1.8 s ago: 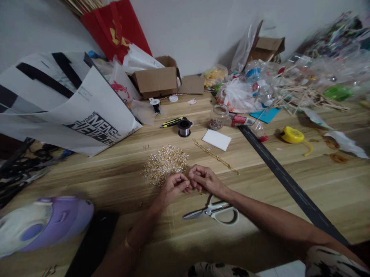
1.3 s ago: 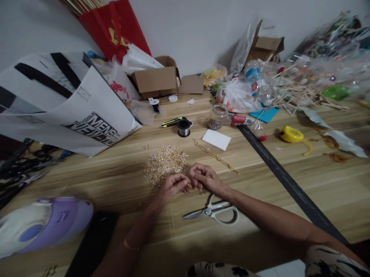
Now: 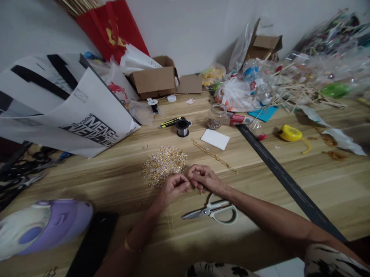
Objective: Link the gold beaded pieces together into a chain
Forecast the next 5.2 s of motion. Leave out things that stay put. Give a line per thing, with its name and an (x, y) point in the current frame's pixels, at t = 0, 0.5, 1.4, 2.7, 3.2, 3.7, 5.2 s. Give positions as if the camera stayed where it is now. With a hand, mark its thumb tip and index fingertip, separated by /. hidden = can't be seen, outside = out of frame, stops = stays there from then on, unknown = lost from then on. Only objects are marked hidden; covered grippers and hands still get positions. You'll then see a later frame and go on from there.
gold beaded chain in progress: (191, 188) (190, 187) (188, 183) (187, 186) (184, 186) (185, 187) (182, 186)
left hand: (193, 185)/(188, 187) (190, 185)/(186, 186) (186, 183)/(184, 185) (187, 180)/(186, 183) (185, 178)/(184, 182) (187, 180)/(186, 184) (184, 176)/(184, 182)
right hand: (189, 175)/(190, 178) (189, 186)/(189, 186) (190, 173)/(195, 178) (187, 178)/(186, 178) (186, 181)/(185, 178) (187, 179)/(188, 179) (187, 178)/(190, 180)

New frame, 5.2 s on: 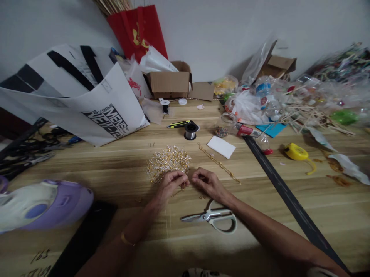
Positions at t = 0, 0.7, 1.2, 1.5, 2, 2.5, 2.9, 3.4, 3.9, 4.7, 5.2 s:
gold beaded chain in progress: (186, 186) (190, 185) (191, 185) (192, 188) (192, 188) (193, 188) (193, 189) (193, 190) (193, 189) stops
left hand: (190, 177)/(189, 183) (192, 183)/(190, 182) (191, 183)/(189, 185) (192, 185)/(190, 188) (194, 187)/(192, 190) (193, 186)/(192, 191) (191, 186)/(189, 193) (189, 189)/(190, 193) (190, 189)/(193, 194) (195, 185)/(194, 190) (194, 184)/(192, 187)

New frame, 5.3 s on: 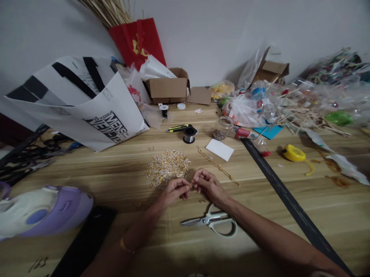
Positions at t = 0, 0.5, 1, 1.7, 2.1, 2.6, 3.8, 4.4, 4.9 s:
gold beaded chain in progress: (191, 189) (192, 190) (190, 189) (189, 189) (188, 191) (192, 189) (195, 193) (182, 205) (181, 205)
left hand: (192, 187)/(190, 190) (195, 190)/(191, 193) (186, 198)/(189, 198) (179, 205)/(185, 203) (181, 205)/(180, 209) (195, 205)/(192, 210) (196, 196)/(197, 196) (192, 190)/(195, 186) (194, 190)/(194, 186)

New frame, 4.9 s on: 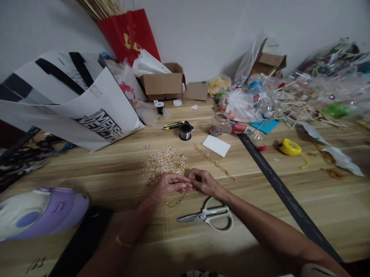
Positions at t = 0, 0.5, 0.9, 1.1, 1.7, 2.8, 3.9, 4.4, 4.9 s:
left hand: (189, 187)/(189, 183) (186, 182)/(187, 182) (187, 182)/(188, 181) (186, 180)/(187, 180) (187, 181)/(184, 181) (189, 184)/(188, 186) (180, 183)/(182, 187) (185, 182)/(184, 184) (188, 180)/(185, 186)

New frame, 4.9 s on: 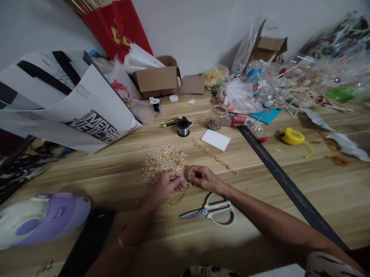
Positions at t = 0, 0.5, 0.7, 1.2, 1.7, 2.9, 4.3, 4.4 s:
gold beaded chain in progress: (180, 199) (179, 198) (179, 199) (179, 198) (181, 197) (185, 192) (180, 197) (181, 197)

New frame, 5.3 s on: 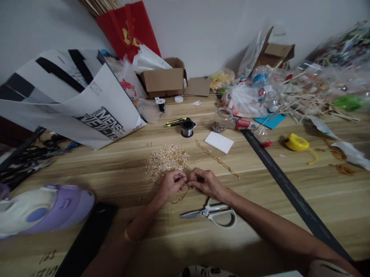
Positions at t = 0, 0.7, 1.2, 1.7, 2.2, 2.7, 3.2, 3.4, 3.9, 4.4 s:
left hand: (190, 179)/(186, 180) (186, 177)/(184, 177) (179, 174)/(180, 175) (181, 173)/(180, 174) (187, 177)/(185, 178) (189, 178)/(188, 179) stops

